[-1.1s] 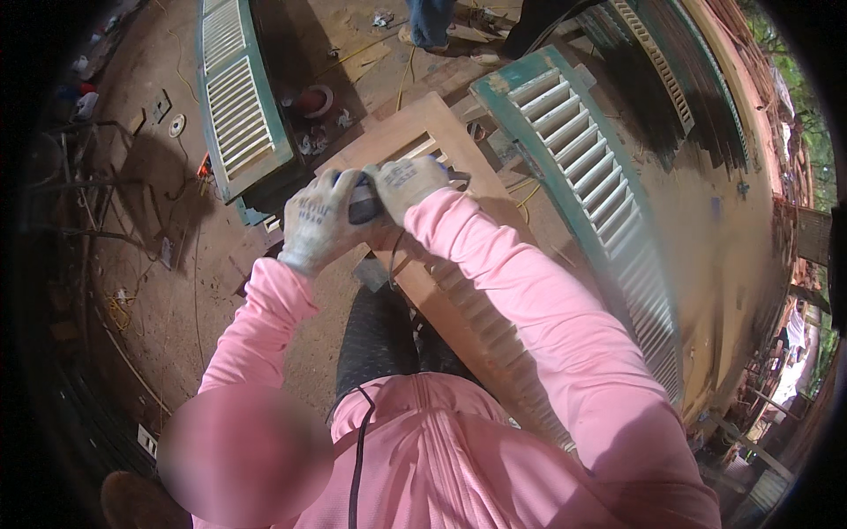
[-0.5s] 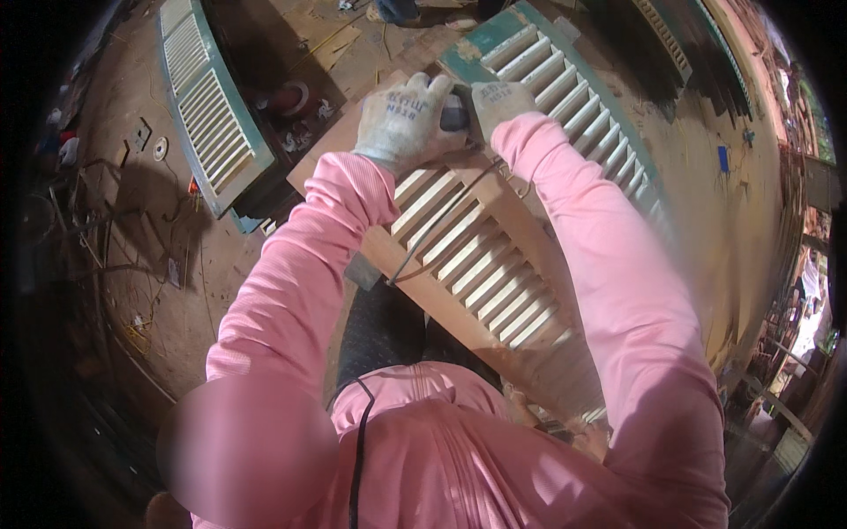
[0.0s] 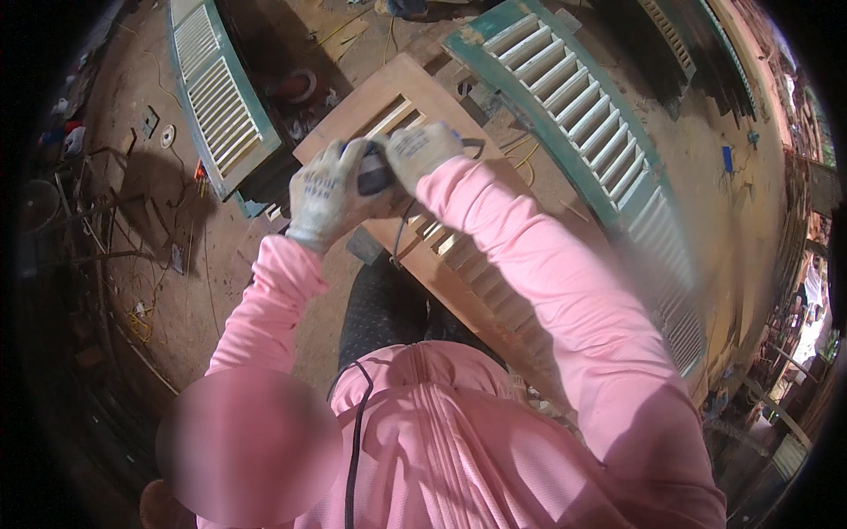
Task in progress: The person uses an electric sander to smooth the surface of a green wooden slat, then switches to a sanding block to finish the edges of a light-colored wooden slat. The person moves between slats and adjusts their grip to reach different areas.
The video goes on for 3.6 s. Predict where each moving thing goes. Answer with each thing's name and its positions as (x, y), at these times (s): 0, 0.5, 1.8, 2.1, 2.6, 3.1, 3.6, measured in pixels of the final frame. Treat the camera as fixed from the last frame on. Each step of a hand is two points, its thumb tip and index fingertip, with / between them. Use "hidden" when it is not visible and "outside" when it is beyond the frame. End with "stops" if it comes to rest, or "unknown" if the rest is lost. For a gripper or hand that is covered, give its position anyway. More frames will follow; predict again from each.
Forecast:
black and gray electric sander: (379, 175) (431, 151) (459, 176) (509, 148) (418, 244) (490, 203) (496, 215)
left hand: (388, 188)/(366, 143) (443, 167)/(424, 119) (463, 196)/(457, 147) (511, 170)/(502, 127) (428, 266)/(416, 216) (492, 223)/(488, 176) (502, 240)/(495, 191)
right hand: (394, 150)/(387, 142) (448, 132)/(440, 125) (475, 161)/(473, 155) (520, 142)/(520, 138) (433, 230)/(432, 216) (503, 188)/(503, 183) (514, 202)/(512, 197)

